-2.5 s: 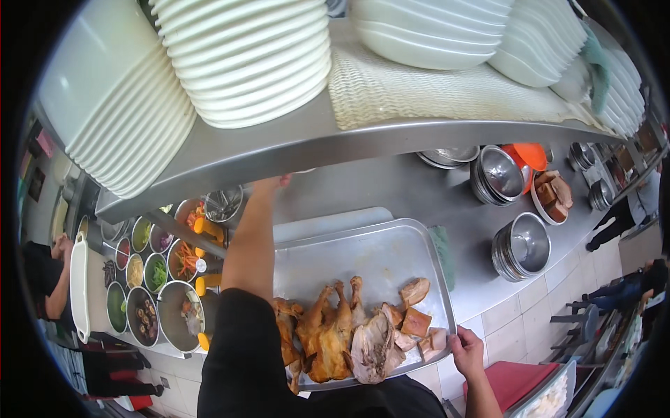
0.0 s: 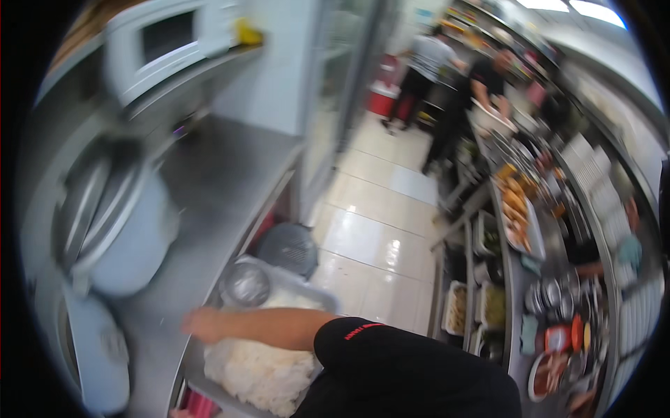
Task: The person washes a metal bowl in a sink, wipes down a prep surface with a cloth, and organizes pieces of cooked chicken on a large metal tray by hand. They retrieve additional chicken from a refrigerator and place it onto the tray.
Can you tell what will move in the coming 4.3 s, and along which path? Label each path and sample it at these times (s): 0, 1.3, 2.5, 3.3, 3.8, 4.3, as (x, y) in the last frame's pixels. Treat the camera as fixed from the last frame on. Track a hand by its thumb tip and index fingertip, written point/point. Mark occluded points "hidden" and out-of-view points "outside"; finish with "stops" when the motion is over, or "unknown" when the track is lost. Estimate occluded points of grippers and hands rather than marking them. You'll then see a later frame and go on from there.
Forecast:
left hand: outside/(174, 415) (343, 184)/(335, 187) (376, 116)/(374, 120) (382, 84)/(381, 86) unknown
right hand: (201, 337)/(189, 329) (538, 225)/(542, 231) (432, 107)/(436, 109) (418, 98)/(420, 99) (417, 103)/(421, 107) (427, 130)/(430, 137)

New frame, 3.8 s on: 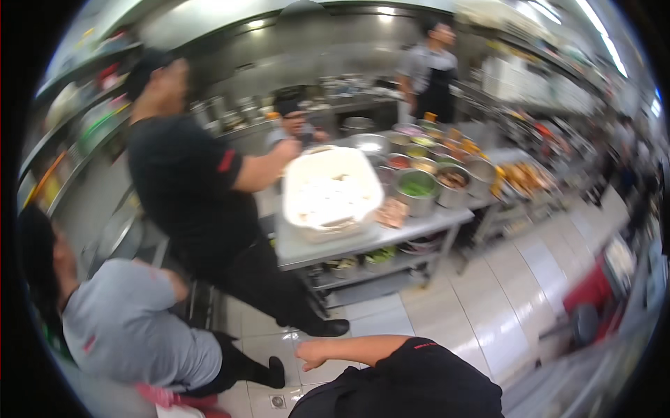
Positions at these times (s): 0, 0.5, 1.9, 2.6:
right hand: (305, 370)/(303, 358) (389, 328)/(395, 317) outside unknown

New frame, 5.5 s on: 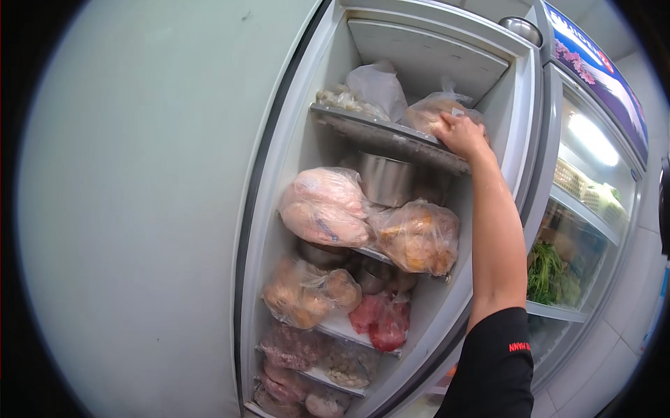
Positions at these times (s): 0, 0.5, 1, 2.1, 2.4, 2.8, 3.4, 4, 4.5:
clear plastic bag of cooked chicken: (309, 293) (309, 293) (309, 293) (312, 293) (327, 304) (296, 365) (255, 416) outside outside
steel bowl of shredded meat: (322, 253) (322, 253) (322, 253) (322, 253) (317, 254) (318, 264) (305, 287) stops
small steel container: (373, 276) (373, 276) (373, 276) (373, 276) (373, 276) (373, 276) (373, 276) (349, 269) (346, 251)
right hand: (432, 132)/(442, 118) (434, 128)/(445, 119) (337, 306)/(346, 291) (325, 253)/(342, 242) (320, 255)/(335, 246) (317, 271)/(327, 266) (332, 293)/(344, 276) (350, 261)/(363, 263) (352, 239)/(371, 229)

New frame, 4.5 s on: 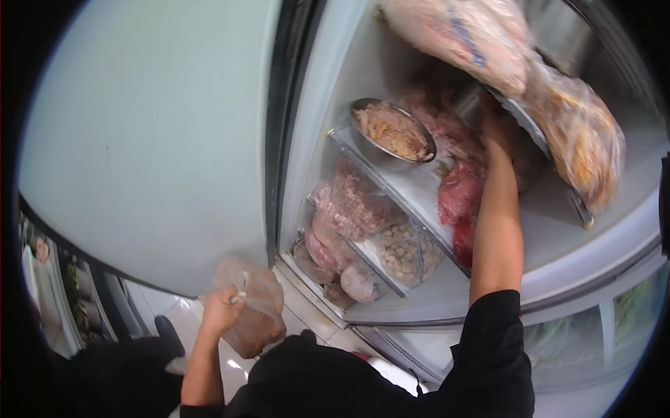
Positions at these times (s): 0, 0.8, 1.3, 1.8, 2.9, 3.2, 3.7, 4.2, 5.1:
stainless steel refrigerator door: (152, 136) (152, 136) (152, 136) (152, 136) (179, 86) (127, 87) (189, 71) (417, 158) hidden
clear plastic bag of cooked chicken: (252, 308) (236, 322) (199, 344) (136, 347) (106, 319) (114, 315) (138, 320) (150, 280) (86, 144)
left hand: (240, 300)/(231, 302) (213, 316)/(207, 319) (182, 332)/(180, 335) (116, 315)/(118, 316) (95, 288)/(96, 288) (97, 272)/(101, 269) (124, 264)/(128, 261) (137, 255)/(138, 256) (84, 140)/(86, 145)
right hand: (479, 95)/(503, 94) (487, 94)/(500, 92) (344, 213)/(343, 201) (177, 313)/(166, 317) unknown

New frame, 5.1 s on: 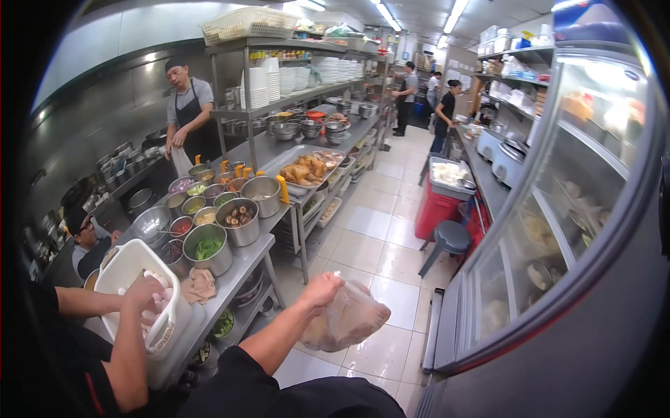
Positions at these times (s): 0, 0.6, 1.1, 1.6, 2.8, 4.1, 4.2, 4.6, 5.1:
clear plastic bag of cooked chicken: (343, 317) (327, 169) (312, 136) (282, 141) (265, 157) (262, 156) (262, 158) (260, 160) (262, 152)
golden cooked half chicken: hidden hidden hidden hidden hidden (274, 149) (274, 149) (274, 149) (281, 133)
left hand: (341, 283)/(339, 289) (330, 123)/(323, 127) (299, 112)/(295, 115) (272, 121)/(265, 121) (257, 148)/(249, 147) (277, 157)/(273, 159) (278, 163)/(273, 166) (272, 163)/(268, 167) (277, 148)/(269, 149)
right hand: outside (369, 186)/(354, 195) (328, 140)/(325, 142) (292, 131)/(287, 133) (265, 139)/(263, 142) (271, 150)/(274, 153) (272, 152)/(274, 154) (280, 158)/(271, 155) (281, 153)/(270, 151)

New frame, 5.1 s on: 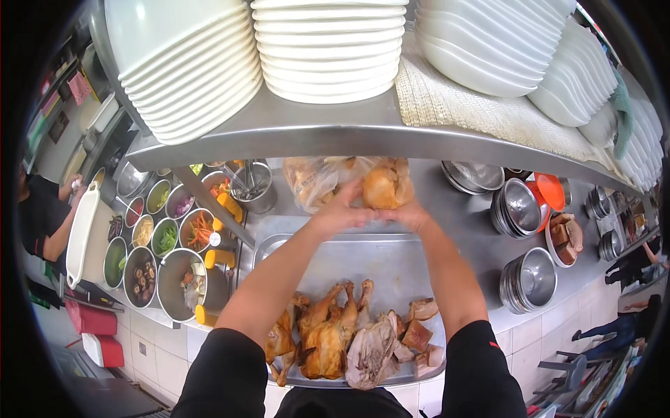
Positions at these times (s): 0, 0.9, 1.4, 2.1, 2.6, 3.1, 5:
clear plastic bag of cooked chicken: (330, 183) (348, 183) (341, 188) (338, 185) (334, 185) (334, 185) (363, 174)
golden cooked half chicken: (386, 186) (421, 262) (408, 276) stops
golden cooked half chicken: hidden (359, 184) (351, 192) (371, 181) (355, 194) (387, 274) (371, 270)
golden cooked half chicken: (304, 180) (304, 180) (304, 180) (304, 180) (304, 180) (304, 180) (316, 174)
left hand: (363, 205)/(359, 184) (357, 218)/(357, 212) (336, 174)/(336, 167) (359, 184)/(356, 185) (337, 176)/(359, 189) (369, 260)/(372, 251) (318, 147)/(325, 163)
right hand: (373, 216)/(379, 182) (411, 270)/(427, 252) (346, 198)/(345, 195) (371, 160)/(375, 153) (353, 188)/(350, 190) (393, 293)/(394, 262) (331, 199)/(331, 149)

